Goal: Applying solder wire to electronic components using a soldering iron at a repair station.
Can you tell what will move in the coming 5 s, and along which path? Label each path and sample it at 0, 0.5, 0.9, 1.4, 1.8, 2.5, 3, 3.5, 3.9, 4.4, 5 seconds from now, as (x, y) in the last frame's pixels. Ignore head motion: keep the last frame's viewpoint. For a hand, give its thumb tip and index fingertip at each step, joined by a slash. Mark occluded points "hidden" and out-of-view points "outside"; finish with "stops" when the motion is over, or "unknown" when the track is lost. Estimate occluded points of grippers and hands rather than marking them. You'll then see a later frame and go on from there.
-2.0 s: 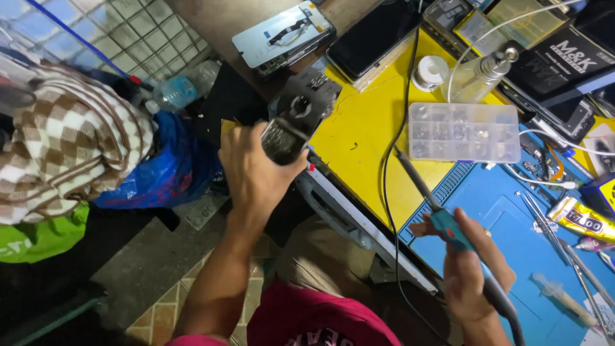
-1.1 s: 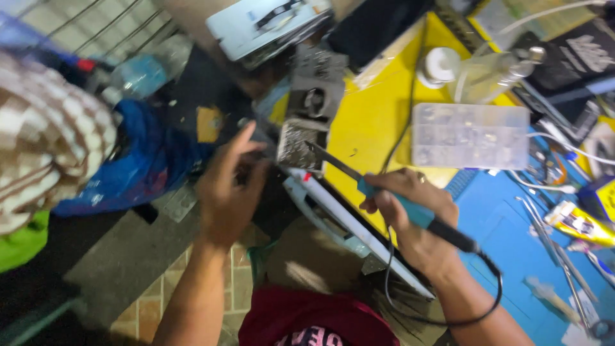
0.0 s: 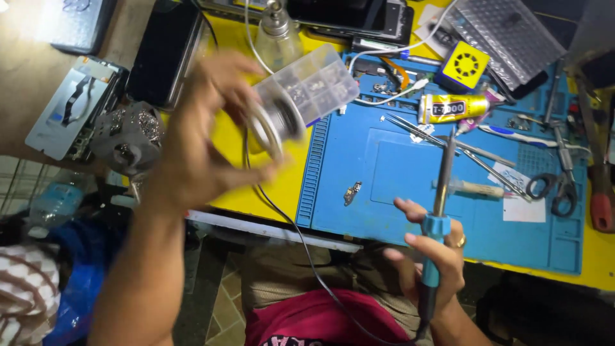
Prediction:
blue-handled soldering iron: (434, 234) (407, 235) (412, 214) (403, 190) (386, 184) (393, 209) (424, 232) (433, 259) (423, 249) (424, 252) (425, 255)
white spool of solder wire: (276, 120) (315, 161) (314, 156) (305, 154) stops
small circuit board: (353, 193) (353, 193) (353, 193) (353, 193) (356, 188) (365, 207) (362, 195) stops
left hand: (279, 157)/(248, 93) (325, 177)/(302, 147) (280, 158)/(329, 132) (344, 180)/(344, 178) (340, 181)/(336, 179) (348, 187)/(346, 186) (353, 183)/(351, 189) (356, 186)/(347, 191) stops
right hand: (392, 252)/(411, 238) (380, 240)/(387, 245) (394, 217)/(390, 223) (378, 196)/(382, 203) (353, 195)/(366, 189) (364, 221)/(372, 211) (425, 237)/(425, 218) (423, 257)/(418, 262) (419, 255)/(408, 241) (418, 254)/(410, 250) (419, 256)/(411, 254)

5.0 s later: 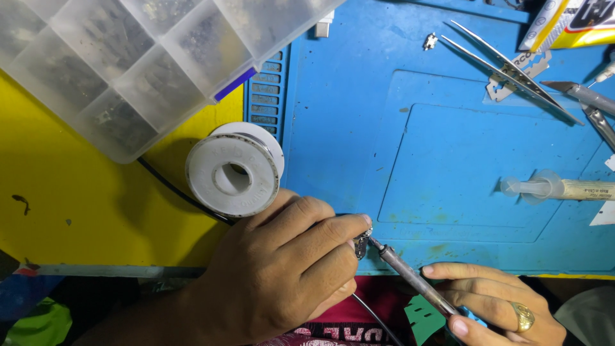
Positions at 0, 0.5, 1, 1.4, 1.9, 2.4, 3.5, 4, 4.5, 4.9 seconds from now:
small circuit board: (362, 242) (359, 240) (358, 240) (357, 240) (355, 240) (355, 240) (353, 240) stops

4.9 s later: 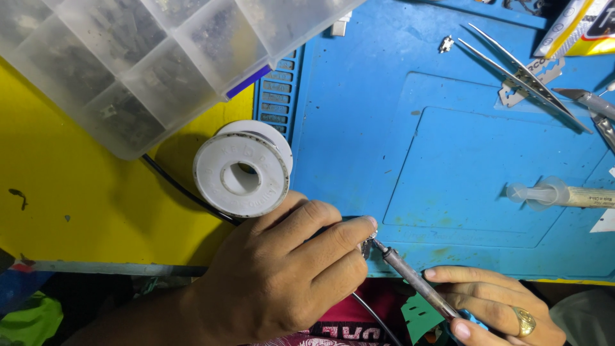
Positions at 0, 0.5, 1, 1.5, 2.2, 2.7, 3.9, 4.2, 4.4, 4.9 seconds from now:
blue-handled soldering iron: (465, 320) (465, 320) (467, 332) outside outside outside outside outside outside outside
small circuit board: (367, 244) (368, 244) (368, 246) (374, 270) (377, 286) (359, 305) hidden hidden hidden hidden
left hand: (368, 238)/(342, 268) (366, 238)/(343, 266) (356, 281)/(336, 287) (364, 272)/(398, 227) (375, 304)/(389, 270) (354, 311)/(367, 286) (368, 272)/(355, 323) (389, 281)/(374, 319) (389, 289)/(382, 318) (389, 303)/(393, 316)
right hand: (457, 320)/(440, 308) (455, 317)/(442, 313) (459, 321)/(453, 329) outside outside outside outside outside outside outside

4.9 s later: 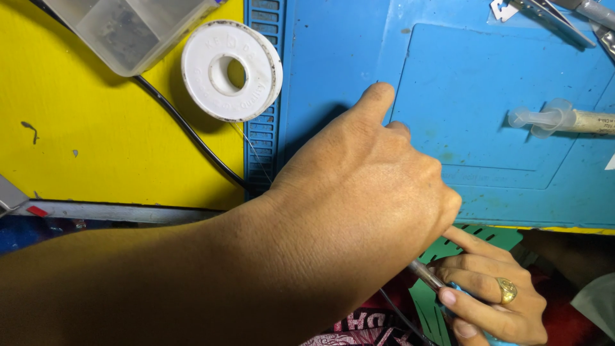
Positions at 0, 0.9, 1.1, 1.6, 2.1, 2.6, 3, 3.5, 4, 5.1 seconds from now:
blue-handled soldering iron: (455, 293) (452, 292) (451, 291) (449, 290) (449, 290) (449, 290) (448, 290) (447, 290) (448, 290) (481, 295)
left hand: (395, 230)/(400, 244) (395, 226)/(392, 249) (397, 227)/(398, 246) (401, 226)/(400, 244) (414, 238)/(408, 249) (414, 237)/(410, 247) (414, 234)/(410, 248) (415, 235)/(407, 248) (414, 236)/(407, 247) (405, 229)/(410, 241)
right hand: (466, 320)/(445, 295) (462, 317)/(443, 294) (462, 319)/(443, 293) (457, 317)/(442, 294) (456, 316)/(440, 294) (460, 320)/(442, 295) (455, 315)/(439, 294) (454, 315)/(439, 293) (454, 315)/(440, 294) (497, 318)/(498, 293)

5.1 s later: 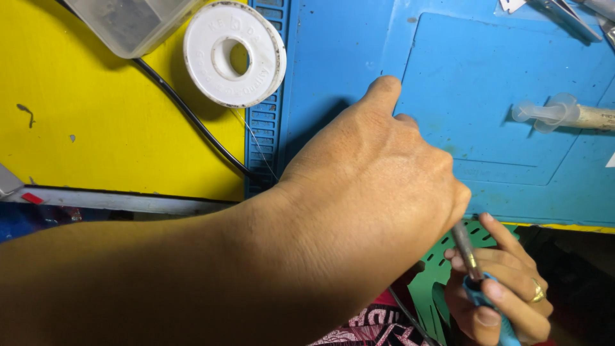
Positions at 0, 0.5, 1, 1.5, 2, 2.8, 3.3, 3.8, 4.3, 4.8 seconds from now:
blue-handled soldering iron: (480, 288) (518, 296) (543, 294) (537, 343) outside outside outside outside (457, 319) outside
dark soldering iron stand with tray: (7, 183) (7, 183) (7, 183) (7, 183) (7, 183) outside outside outside stops
white spool of solder wire: (234, 56) (234, 56) (234, 56) (234, 56) (234, 56) (234, 56) (234, 56) (219, 64) (112, 256) outside
left hand: (406, 220)/(411, 233) (380, 215)/(368, 256) (373, 234)/(376, 231) (460, 339)/(435, 330) outside outside (44, 259)/outside (165, 172)/(201, 129) outside outside
right hand: (495, 311)/(497, 286) (531, 324)/(538, 296) (532, 303)/(554, 297) outside/(552, 334) outside outside/(359, 327) outside outside/(442, 344) outside/(487, 299) outside/(198, 327)

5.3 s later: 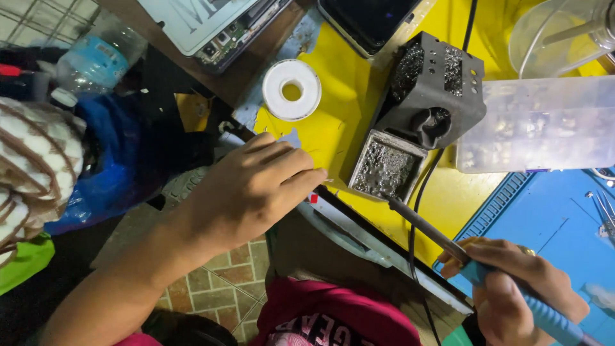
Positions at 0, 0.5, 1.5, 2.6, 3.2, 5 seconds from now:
blue-handled soldering iron: (480, 272) (455, 249) (451, 249) (452, 250) (465, 249) outside
left hand: (306, 178)/(321, 169) (324, 184)/(332, 166) (331, 164)/(331, 159) (329, 160)/(328, 153) (329, 165)/(329, 157) unknown
right hand: (493, 263)/(473, 250) (457, 242)/(449, 229) (456, 241)/(442, 229) (456, 244)/(447, 230) (472, 243)/(459, 227) outside

